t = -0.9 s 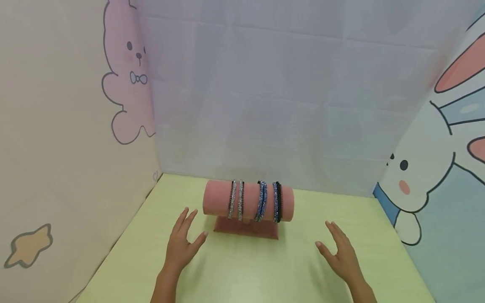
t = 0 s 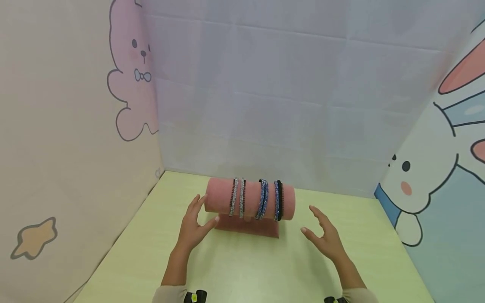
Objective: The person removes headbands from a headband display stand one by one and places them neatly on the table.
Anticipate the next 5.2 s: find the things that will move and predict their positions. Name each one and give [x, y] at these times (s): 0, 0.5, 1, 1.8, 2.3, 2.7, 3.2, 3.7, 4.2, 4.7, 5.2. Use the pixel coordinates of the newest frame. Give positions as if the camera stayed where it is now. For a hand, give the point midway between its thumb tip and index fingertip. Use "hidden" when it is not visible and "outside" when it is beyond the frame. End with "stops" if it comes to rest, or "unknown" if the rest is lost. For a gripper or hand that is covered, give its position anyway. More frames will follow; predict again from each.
black toothed headband: [281, 200] [281, 200] [281, 200] [281, 200] [281, 200] [281, 200] [284, 200] [285, 199] [288, 199] [292, 199] [294, 199]
left hand: [211, 207] [214, 198] [217, 193] stops
right hand: [306, 219] [300, 210] [294, 201] [282, 192] [278, 191] [277, 195] [280, 195] [279, 196] [282, 196] [286, 195] [286, 197]

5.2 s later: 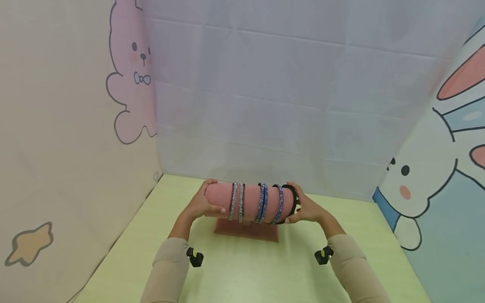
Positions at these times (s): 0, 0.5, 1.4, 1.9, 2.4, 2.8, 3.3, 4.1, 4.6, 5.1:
black toothed headband: [294, 203] [298, 204] [301, 205] [304, 210] [307, 213] [310, 214] [311, 219] [316, 225] [314, 228] [312, 228]
right hand: [286, 201] [290, 201] [294, 203] [303, 207] [309, 210] [313, 213] [315, 213] [317, 216] [316, 218] [312, 217]

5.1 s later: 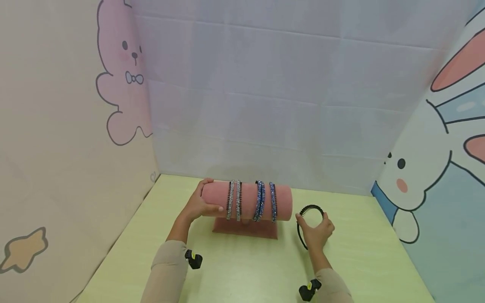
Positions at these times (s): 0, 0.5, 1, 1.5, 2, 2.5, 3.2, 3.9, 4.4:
right hand: [310, 214] [311, 211] [308, 214] [303, 219] [300, 222] [301, 223] [309, 220] [306, 220] [301, 218]

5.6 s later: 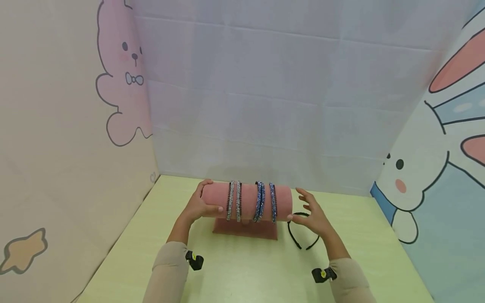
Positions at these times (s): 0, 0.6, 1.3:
right hand: [292, 202] [282, 197] [272, 193]

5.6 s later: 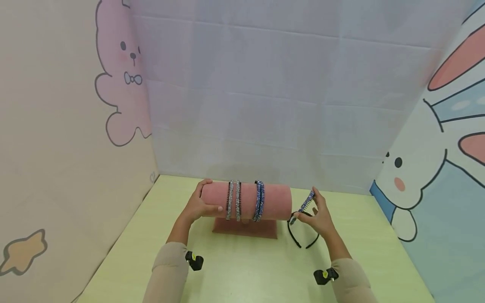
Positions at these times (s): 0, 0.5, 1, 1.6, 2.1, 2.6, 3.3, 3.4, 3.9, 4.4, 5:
blue rhinestone headband: [304, 207] [309, 213] [308, 220] [315, 226] [322, 231] [331, 233] [338, 232] [338, 232] [337, 233] stops
right hand: [305, 200] [308, 204] [306, 212] [314, 219] [322, 223] [331, 224] [338, 222] [339, 221] [335, 226] [333, 227] [331, 225]

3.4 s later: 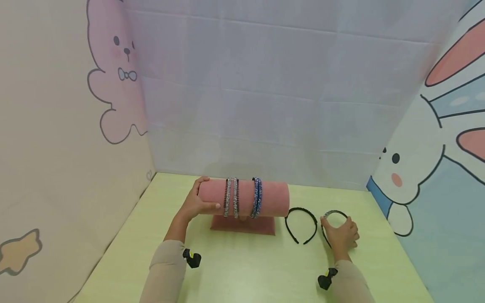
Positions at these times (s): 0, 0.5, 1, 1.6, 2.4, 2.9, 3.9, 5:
right hand: [336, 217] [332, 222] [331, 223] [328, 222] [326, 218] [321, 212] [306, 200] [280, 192]

